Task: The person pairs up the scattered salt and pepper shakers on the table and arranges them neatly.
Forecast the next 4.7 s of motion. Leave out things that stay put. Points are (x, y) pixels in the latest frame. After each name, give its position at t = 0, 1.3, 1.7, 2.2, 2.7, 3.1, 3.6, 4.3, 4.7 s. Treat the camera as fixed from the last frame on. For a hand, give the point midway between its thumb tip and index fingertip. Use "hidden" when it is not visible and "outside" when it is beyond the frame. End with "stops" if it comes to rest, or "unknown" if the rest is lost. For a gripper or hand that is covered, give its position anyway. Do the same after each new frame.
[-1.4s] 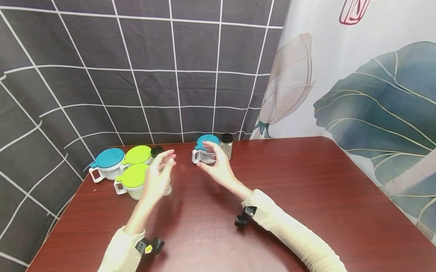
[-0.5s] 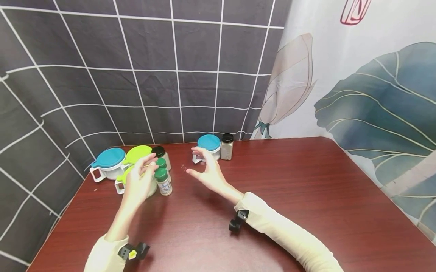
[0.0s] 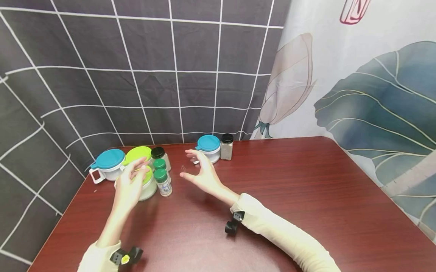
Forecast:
left hand: (146, 162) (123, 166) (118, 169) (117, 173) (121, 175) (123, 178) (125, 183) (126, 188) (127, 191)
right hand: (185, 164) (172, 169) (169, 172) (165, 174) (165, 176) (165, 177) (164, 178) stops

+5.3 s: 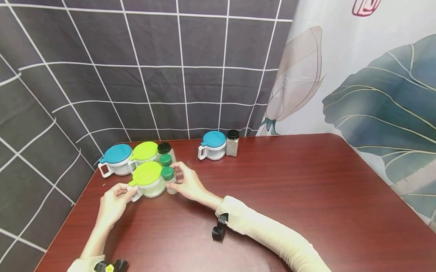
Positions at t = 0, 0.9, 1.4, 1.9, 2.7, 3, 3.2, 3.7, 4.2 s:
white seasoning pot with lime-green lid: (149, 179) (153, 182) (156, 184) (161, 186) (173, 186) (180, 185) (184, 185) (191, 181) (202, 177)
green-capped shaker with white label: (170, 181) (175, 181) (182, 180) (189, 179) (199, 179) (204, 179) (208, 177) (218, 177) (227, 175)
left hand: (136, 189) (137, 190) (140, 191) (145, 193) (158, 192) (164, 190) (169, 190) (177, 186) (188, 181)
right hand: (170, 177) (176, 178) (183, 177) (190, 176) (200, 177) (205, 176) (209, 175) (219, 174) (228, 172)

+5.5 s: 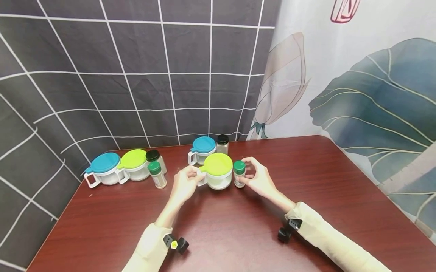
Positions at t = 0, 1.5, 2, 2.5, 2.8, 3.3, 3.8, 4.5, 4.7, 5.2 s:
white seasoning pot with lime-green lid: (218, 171) (236, 160) (240, 158) (242, 158) (243, 158) (244, 159) (244, 158) (248, 154) (249, 153) (251, 151)
green-capped shaker with white label: (239, 174) (255, 160) (259, 159) (261, 158) (262, 158) (262, 158) (263, 157) (266, 153) (268, 152) (269, 150)
left hand: (205, 174) (226, 164) (231, 162) (234, 162) (235, 162) (235, 163) (236, 162) (238, 157) (239, 156) (242, 154)
right hand: (242, 170) (258, 157) (262, 154) (263, 154) (264, 155) (265, 155) (266, 154) (270, 151) (272, 150) (274, 148)

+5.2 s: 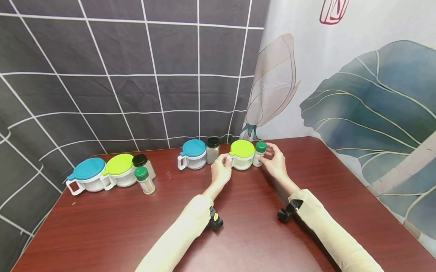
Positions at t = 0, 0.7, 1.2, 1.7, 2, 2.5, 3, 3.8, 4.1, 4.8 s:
left hand: (233, 157) (233, 156) (233, 156) (230, 162) (225, 164) (214, 168) (199, 170) (172, 180) (160, 185) (139, 191)
right hand: (265, 151) (267, 149) (268, 148) (267, 148) (263, 150) (252, 152) (243, 157) (221, 164) (213, 167) (194, 170)

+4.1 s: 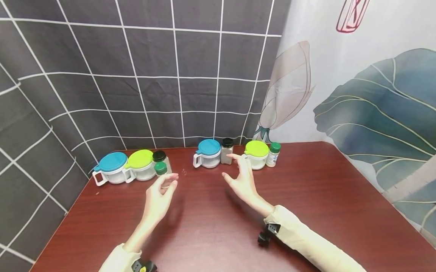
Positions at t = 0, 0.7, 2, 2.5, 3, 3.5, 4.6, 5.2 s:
left hand: (179, 179) (160, 184) (126, 177) (117, 173) (113, 173) (106, 176) (90, 176) (93, 171)
right hand: (229, 165) (210, 167) (188, 162) (184, 160) (180, 159) (176, 160) (172, 159) (170, 156)

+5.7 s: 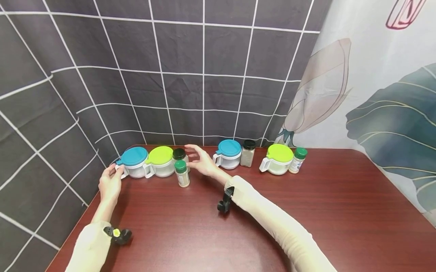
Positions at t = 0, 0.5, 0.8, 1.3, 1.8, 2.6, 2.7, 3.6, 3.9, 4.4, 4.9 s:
left hand: (117, 164) (119, 166) (120, 167) (121, 167) (121, 168) (122, 170) (121, 170) (123, 171) (122, 171) (121, 172) (118, 174)

